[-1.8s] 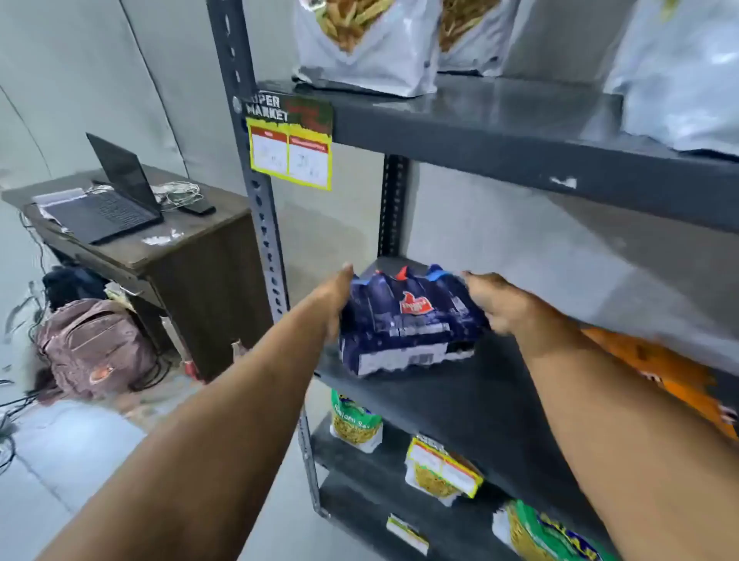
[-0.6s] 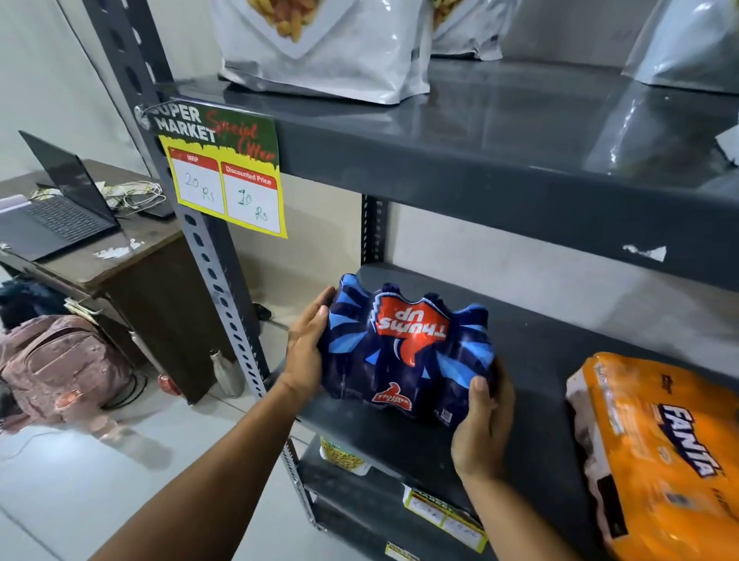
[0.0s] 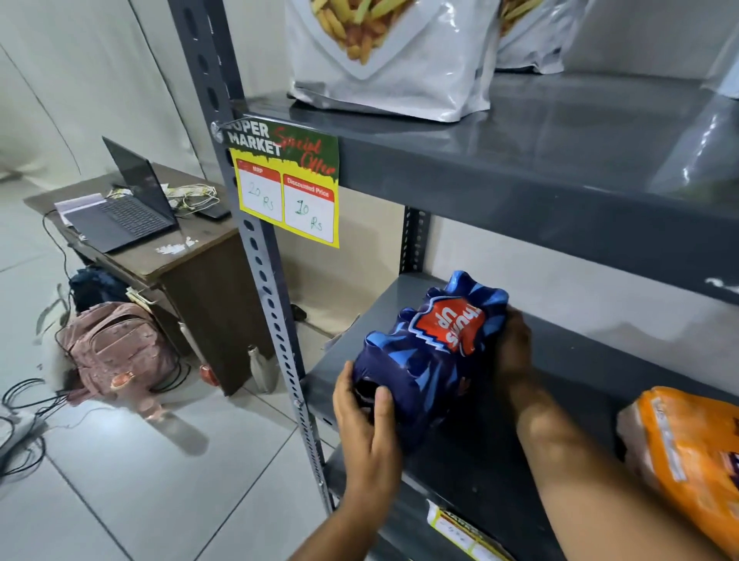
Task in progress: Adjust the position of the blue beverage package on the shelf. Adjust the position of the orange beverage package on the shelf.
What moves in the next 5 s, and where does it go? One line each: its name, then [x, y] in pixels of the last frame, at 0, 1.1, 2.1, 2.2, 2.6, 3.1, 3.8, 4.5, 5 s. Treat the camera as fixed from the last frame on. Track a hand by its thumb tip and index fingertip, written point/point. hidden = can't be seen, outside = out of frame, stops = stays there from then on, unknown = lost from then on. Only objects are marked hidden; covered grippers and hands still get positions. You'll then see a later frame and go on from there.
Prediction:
blue Thums Up bottle pack: [430, 356] [444, 363] [432, 368] [424, 374] [419, 375] stops
orange Fanta bottle pack: [689, 463] [689, 463] [689, 463] [689, 463] [689, 463] [689, 463] outside outside outside
left hand: [384, 390]/[358, 360] [376, 305]/[388, 310] [350, 324]/[373, 341] [340, 328]/[365, 344] [333, 332]/[363, 339] outside/[718, 483] outside [680, 533]/[646, 488] [722, 553]/[612, 464]
right hand: [497, 307]/[472, 313] [499, 420]/[507, 356] [503, 373]/[488, 358] [498, 380]/[482, 361] [510, 397]/[515, 365] outside outside outside outside

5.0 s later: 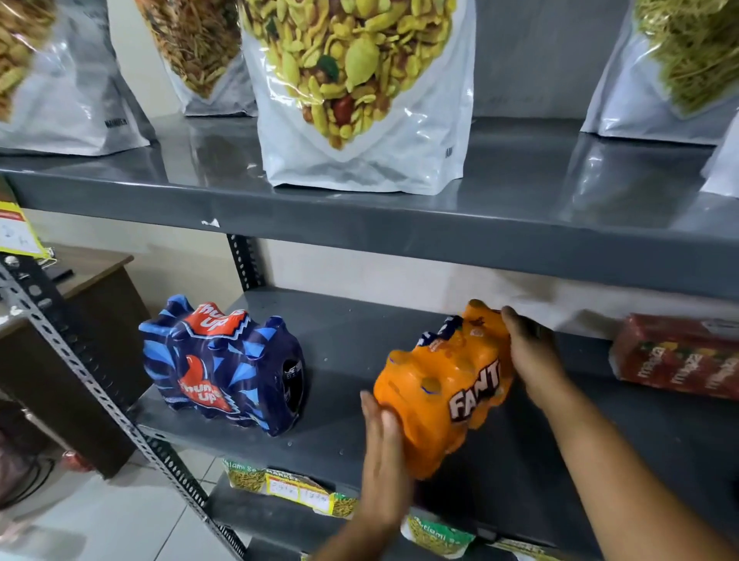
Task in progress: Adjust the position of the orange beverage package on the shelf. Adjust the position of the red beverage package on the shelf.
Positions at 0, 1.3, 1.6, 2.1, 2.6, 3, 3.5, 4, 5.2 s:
orange Fanta bottle pack: [448, 385] [456, 416] [458, 418] [457, 418] [439, 415] stops
red Maaza carton pack: outside outside outside outside outside outside outside [717, 437] [706, 442]
left hand: [393, 407]/[371, 384] [370, 375]/[405, 387] [370, 376]/[405, 386] [368, 375]/[394, 385] outside/[703, 421] outside outside outside [731, 422]/outside
right hand: [504, 305]/[500, 318] [549, 406]/[518, 393] [552, 411]/[523, 398] [553, 407]/[515, 402] outside outside outside outside outside

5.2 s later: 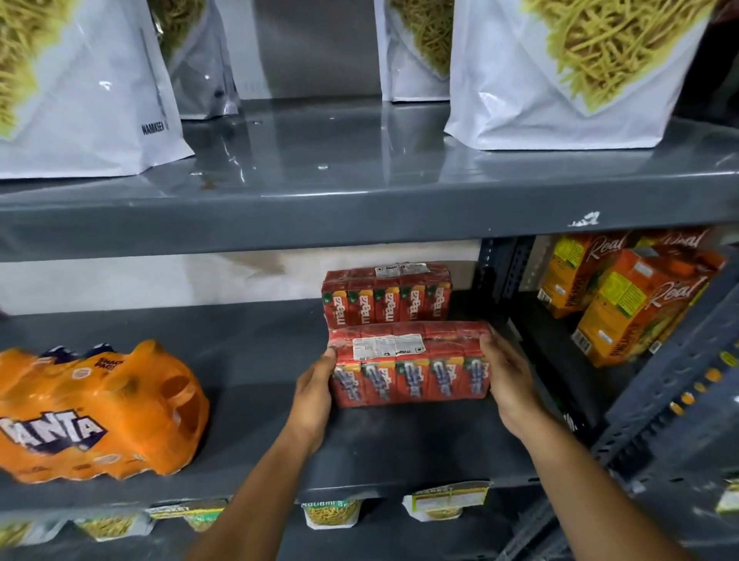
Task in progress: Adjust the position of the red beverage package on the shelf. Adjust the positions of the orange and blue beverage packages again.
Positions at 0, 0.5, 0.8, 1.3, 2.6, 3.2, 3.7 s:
orange Fanta bottle pack: [92, 413] [92, 413] [92, 413] [92, 413] [64, 414] [58, 419] outside
red Maaza carton pack: [410, 364] [413, 400] [397, 405] [400, 405] [466, 406] [466, 406] hidden
left hand: [333, 348]/[355, 358] [332, 393]/[358, 402] [311, 398]/[343, 404] [313, 401]/[342, 403] outside/[40, 376] [18, 382]/[82, 387] outside
right hand: [480, 337]/[472, 330] [497, 372]/[491, 358] [487, 378]/[476, 368] [486, 381]/[479, 371] [155, 381]/[168, 380] [229, 384]/[200, 390] outside

